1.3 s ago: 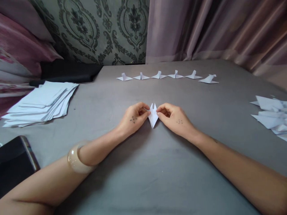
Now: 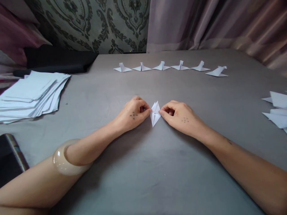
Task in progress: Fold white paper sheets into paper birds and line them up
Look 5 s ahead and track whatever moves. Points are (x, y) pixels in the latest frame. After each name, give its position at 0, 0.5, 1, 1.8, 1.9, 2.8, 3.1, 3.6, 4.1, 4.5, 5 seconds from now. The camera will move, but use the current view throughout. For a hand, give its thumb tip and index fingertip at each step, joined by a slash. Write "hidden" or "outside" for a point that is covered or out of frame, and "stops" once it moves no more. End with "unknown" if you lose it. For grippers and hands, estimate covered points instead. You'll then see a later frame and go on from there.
white folded paper bird: (155, 114) (155, 114) (154, 114) (155, 114) (155, 114) (159, 107) (159, 105) (156, 110) (157, 106) (159, 102) (159, 103)
left hand: (151, 110)/(150, 113) (150, 110)/(149, 112) (148, 112)/(149, 114) (151, 114)/(150, 112) (151, 113)/(150, 112) (158, 107)/(152, 102) (159, 107)/(155, 107) (160, 107)/(155, 104) (156, 102)/(153, 102) (153, 104)/(152, 103) (157, 106)/(157, 107)
right hand: (161, 112)/(161, 116) (161, 112)/(162, 115) (161, 112)/(155, 113) (165, 116)/(160, 113) (166, 115)/(160, 115) (159, 109)/(164, 99) (161, 106)/(166, 100) (158, 109)/(164, 99) (163, 104)/(164, 96) (163, 104)/(166, 97) (163, 105)/(167, 97)

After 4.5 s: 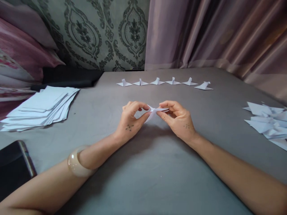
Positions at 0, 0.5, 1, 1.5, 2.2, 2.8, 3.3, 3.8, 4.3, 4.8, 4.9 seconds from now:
white folded paper bird: (154, 111) (154, 112) (154, 114) (153, 121) (151, 120) (151, 121) (151, 121) (153, 120) (156, 120) (153, 120) (153, 119)
left hand: (149, 113)/(149, 112) (152, 114)/(152, 115) (153, 115)/(154, 115) (152, 119)/(153, 119) (149, 120)/(150, 120) (150, 120)/(148, 123) (146, 122)/(150, 115) (153, 118)/(151, 118) (150, 120)/(152, 123) (149, 120)/(149, 121) (149, 119)/(149, 121)
right hand: (157, 113)/(160, 106) (157, 113)/(160, 107) (156, 115)/(158, 109) (155, 119)/(152, 109) (154, 122)/(152, 107) (156, 121)/(153, 113) (164, 119)/(160, 109) (163, 117)/(160, 108) (162, 117)/(159, 110) (157, 121)/(155, 114) (157, 121)/(155, 115)

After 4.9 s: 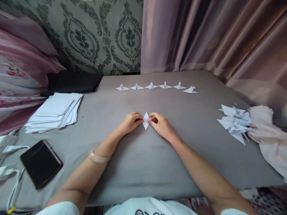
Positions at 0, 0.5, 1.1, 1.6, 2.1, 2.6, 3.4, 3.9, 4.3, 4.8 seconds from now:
left hand: (143, 121)/(143, 122) (144, 120)/(143, 123) (143, 122)/(144, 119) (136, 121)/(142, 116) (142, 120)/(143, 121) (142, 121)/(143, 122) (147, 121)/(145, 121) stops
right hand: (150, 122)/(148, 117) (150, 122)/(148, 119) (150, 124)/(148, 115) (155, 122)/(153, 112) (150, 122)/(148, 115) (152, 123)/(148, 116) (151, 122)/(148, 115) (153, 122)/(150, 120) stops

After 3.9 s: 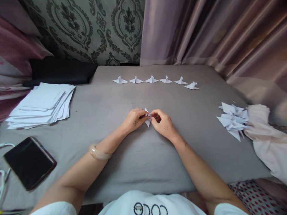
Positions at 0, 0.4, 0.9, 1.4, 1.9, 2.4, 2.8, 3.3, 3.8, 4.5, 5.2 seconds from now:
right hand: (154, 118)/(151, 116) (153, 118)/(151, 116) (149, 114)/(150, 117) (150, 116)/(149, 118) (150, 116)/(151, 118) (151, 117)/(153, 119) stops

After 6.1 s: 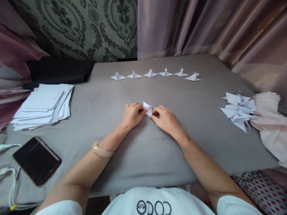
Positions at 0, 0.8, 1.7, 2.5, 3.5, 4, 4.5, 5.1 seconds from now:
left hand: (146, 110)/(144, 112) (143, 107)/(145, 107) (146, 111)/(147, 110) (147, 110)/(149, 111) stops
right hand: (151, 116)/(153, 115) (155, 112)/(153, 112) (151, 110)/(149, 111) stops

